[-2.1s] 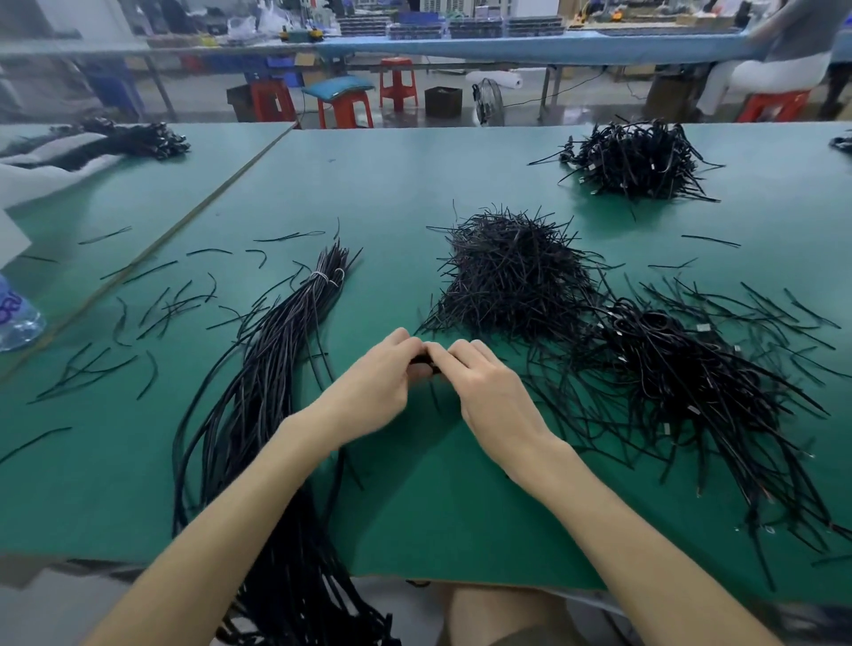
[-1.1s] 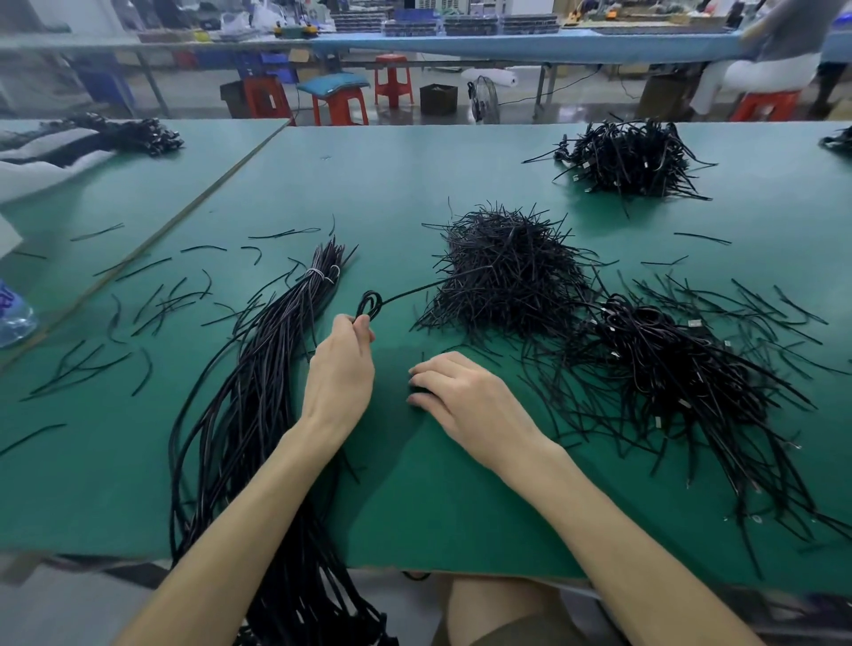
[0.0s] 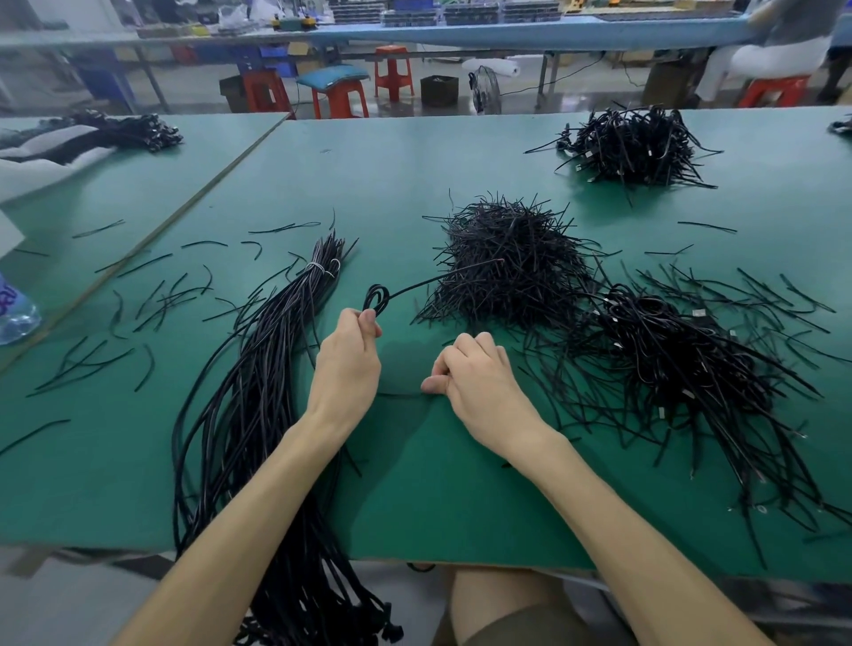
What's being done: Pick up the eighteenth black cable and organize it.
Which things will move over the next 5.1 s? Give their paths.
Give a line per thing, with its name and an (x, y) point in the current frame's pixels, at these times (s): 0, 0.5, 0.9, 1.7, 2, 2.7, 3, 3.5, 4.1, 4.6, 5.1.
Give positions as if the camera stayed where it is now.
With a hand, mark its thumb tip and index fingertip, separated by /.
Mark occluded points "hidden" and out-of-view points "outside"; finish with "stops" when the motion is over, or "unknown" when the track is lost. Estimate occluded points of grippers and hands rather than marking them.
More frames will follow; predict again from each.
black USB cable: (373, 305) (413, 307) (439, 329) (443, 347) (440, 344) (438, 342) (455, 357) (453, 369) (454, 344) (456, 333) (454, 342)
black twist tie: (402, 394) (450, 320) (449, 340) hidden hidden (448, 341) (463, 352) (458, 362) (456, 345) (459, 339) (455, 348)
left hand: (365, 307)/(373, 334) (406, 310)/(416, 340) (436, 329)/(439, 360) (439, 331)/(432, 366) (423, 327)/(445, 356) (424, 326)/(434, 331) (444, 348)/(457, 344) (447, 374)/(455, 335) (447, 352)/(422, 339) (444, 365)/(443, 363) (458, 368)/(469, 306)
right hand: (426, 374)/(436, 379) (470, 319)/(466, 323) (459, 325)/(456, 335) (430, 363)/(434, 316) (425, 364)/(427, 339) (454, 346)/(462, 349) (489, 354)/(477, 354) (465, 362)/(458, 363) (455, 359)/(447, 359) (460, 342)/(459, 354) (452, 351)/(459, 362)

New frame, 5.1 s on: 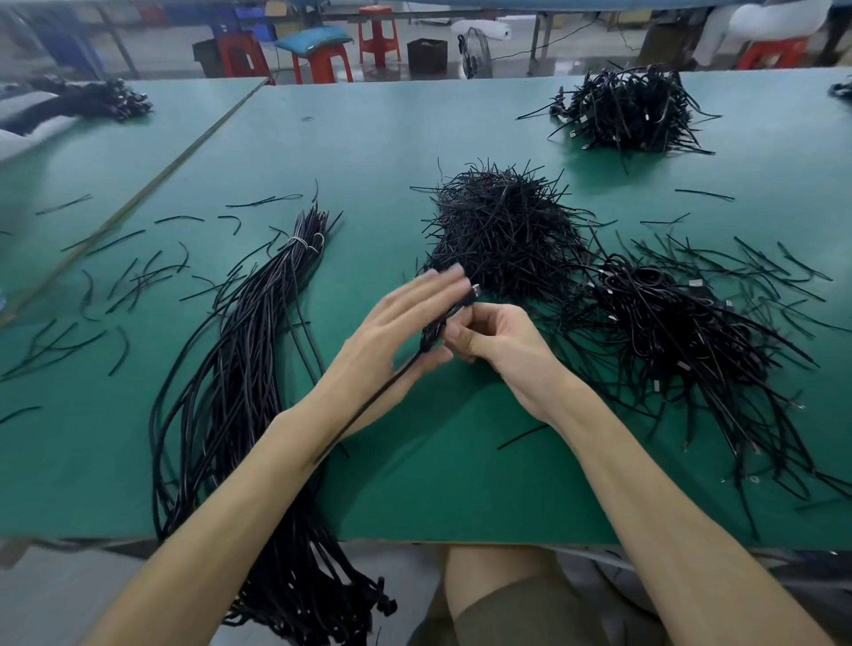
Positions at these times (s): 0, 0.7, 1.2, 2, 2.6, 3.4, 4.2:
black USB cable: (443, 317) (437, 333) (450, 325) (435, 328) (425, 355) (440, 323) (432, 322)
black twist tie: (445, 324) (442, 333) (446, 329) (445, 336) (429, 347) (445, 327) hidden
left hand: (448, 344)/(459, 279) (423, 314)/(429, 287) (433, 325)/(430, 324) (455, 351)/(409, 317) (423, 314)/(427, 288) (440, 326)/(436, 390) (431, 320)/(407, 376)
right hand: (442, 327)/(449, 338) (444, 333)/(453, 340) (446, 341)/(450, 339) (443, 334)/(448, 341) (431, 346)/(442, 350) (451, 327)/(458, 336) (437, 320)/(443, 264)

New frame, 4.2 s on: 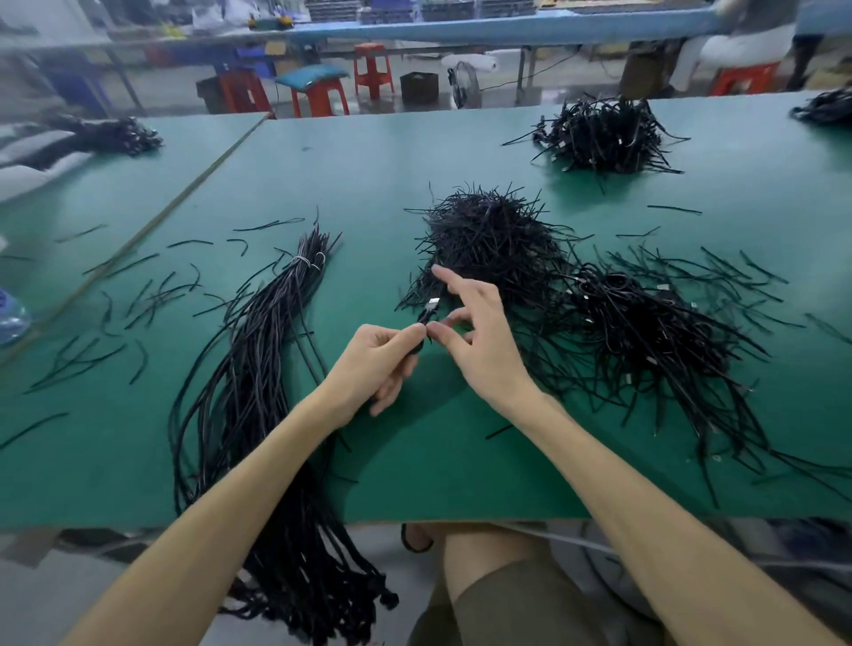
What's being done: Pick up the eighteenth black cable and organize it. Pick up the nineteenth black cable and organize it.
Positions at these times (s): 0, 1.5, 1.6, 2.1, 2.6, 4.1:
black USB cable: hidden (371, 335) (382, 335) (397, 372) (466, 326) (403, 398)
left hand: (423, 324)/(402, 375) (372, 332)/(368, 355) (384, 331)/(383, 354) (371, 367)/(391, 372) (396, 387)/(410, 409) (306, 303)/(330, 304)
right hand: (429, 326)/(432, 275) (473, 343)/(467, 300) (416, 385)/(402, 317) (402, 370)/(416, 378) (487, 316)/(493, 332) (430, 401)/(418, 406)

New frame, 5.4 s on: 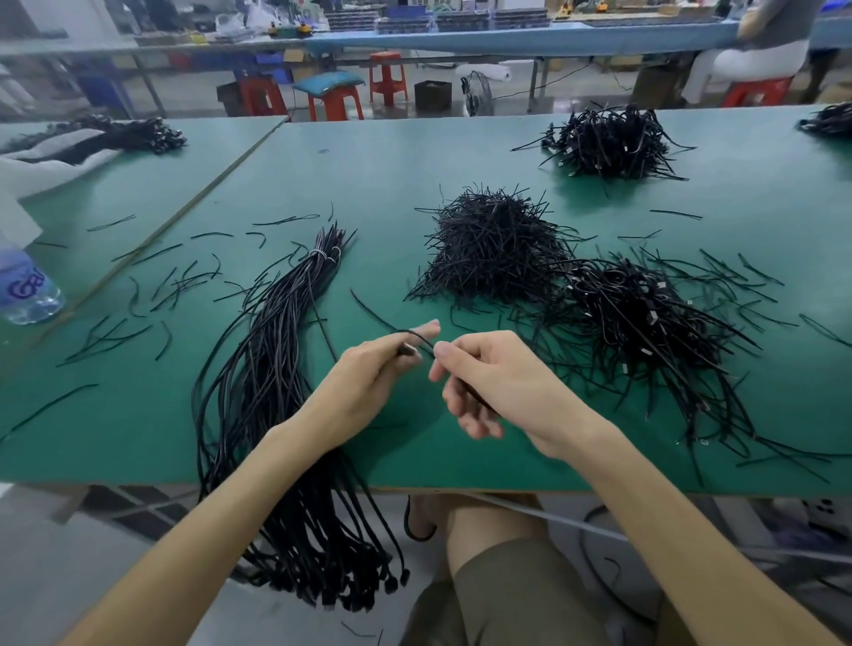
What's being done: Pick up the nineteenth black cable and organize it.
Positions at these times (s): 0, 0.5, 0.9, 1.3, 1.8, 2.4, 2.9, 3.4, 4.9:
black USB cable: (426, 346) (396, 321) (416, 338) (407, 331) (417, 332) (409, 345) (413, 347) (430, 332) (446, 326)
left hand: (408, 354)/(434, 339) (374, 271)/(394, 317) (422, 336)/(447, 350) (406, 308)/(415, 357) (412, 318)/(442, 306) (405, 316)/(425, 325) (419, 328)/(451, 338) (426, 326)/(444, 345) (441, 333)/(442, 319)
right hand: (441, 346)/(440, 382) (405, 363)/(460, 410) (431, 311)/(447, 370) (441, 322)/(492, 367) (441, 311)/(462, 375) (419, 355)/(429, 396) (413, 370)/(419, 343) (415, 358)/(421, 329) (475, 354)/(452, 326)

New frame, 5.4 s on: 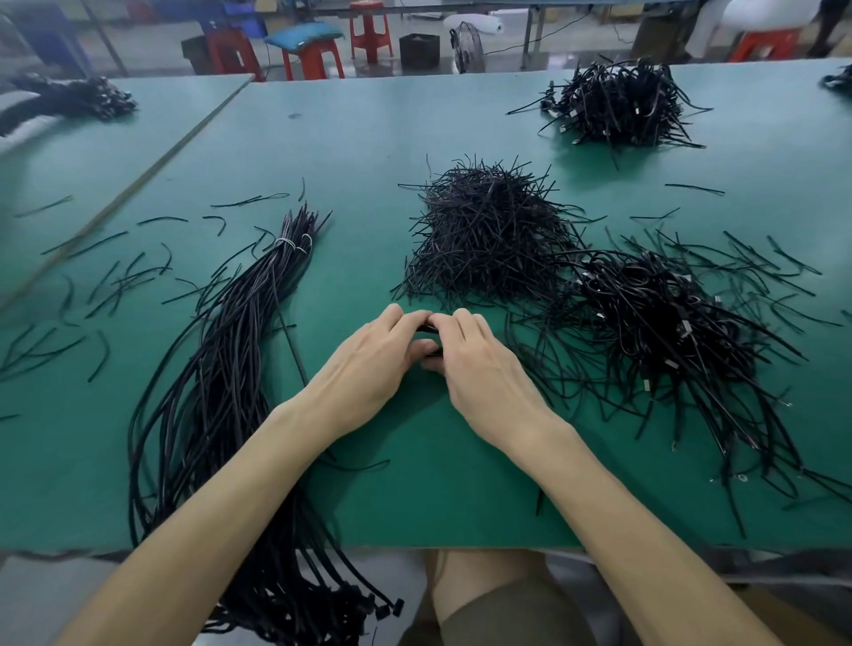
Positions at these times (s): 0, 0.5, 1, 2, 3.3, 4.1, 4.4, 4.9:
black USB cable: (429, 329) (434, 344) (381, 291) (414, 316) (420, 329) (423, 323) (430, 327) (439, 338)
black twist tie: hidden hidden hidden (443, 318) (420, 344) (423, 335) hidden hidden
left hand: (429, 340)/(428, 317) (427, 331)/(401, 357) (367, 288)/(353, 328) (401, 311)/(387, 346) (411, 313)/(399, 353) (405, 307)/(399, 346) (416, 312)/(401, 352) (423, 322)/(408, 370)
right hand: (437, 352)/(431, 319) (437, 345)/(439, 348) (495, 324)/(510, 315) (455, 324)/(459, 311) (426, 344)/(437, 343) (424, 334)/(436, 332) (418, 355)/(432, 333) (412, 370)/(422, 323)

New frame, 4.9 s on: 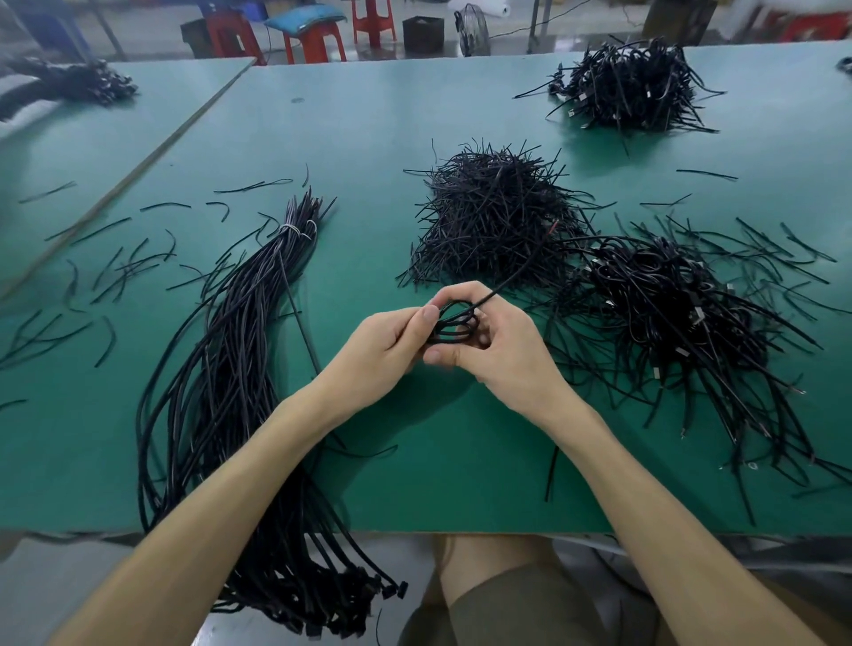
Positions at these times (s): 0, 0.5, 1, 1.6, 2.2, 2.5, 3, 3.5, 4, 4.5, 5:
black USB cable: (447, 324) (448, 318) (437, 318) (441, 314) (442, 317) (444, 315) (454, 310) (453, 306) stops
black twist tie: hidden hidden (456, 334) hidden hidden hidden hidden hidden hidden hidden (453, 312)
left hand: (431, 307)/(416, 356) (431, 304)/(420, 343) (422, 291)/(401, 336) (424, 297)/(409, 338) (423, 298)/(407, 345) (428, 305)/(422, 316) (430, 318)/(445, 276) (426, 318)/(438, 281) (424, 312)/(430, 291) (430, 318)/(435, 297) (443, 322)/(437, 270)
right hand: (419, 356)/(430, 308) (436, 344)/(444, 322) (456, 328)/(436, 317) (436, 331)/(436, 315) (434, 342)/(442, 330) (438, 335)/(442, 330) (443, 326)/(446, 320) (441, 328)/(444, 318) (437, 328)/(438, 316) (445, 319)/(441, 323) (460, 310)/(462, 319)

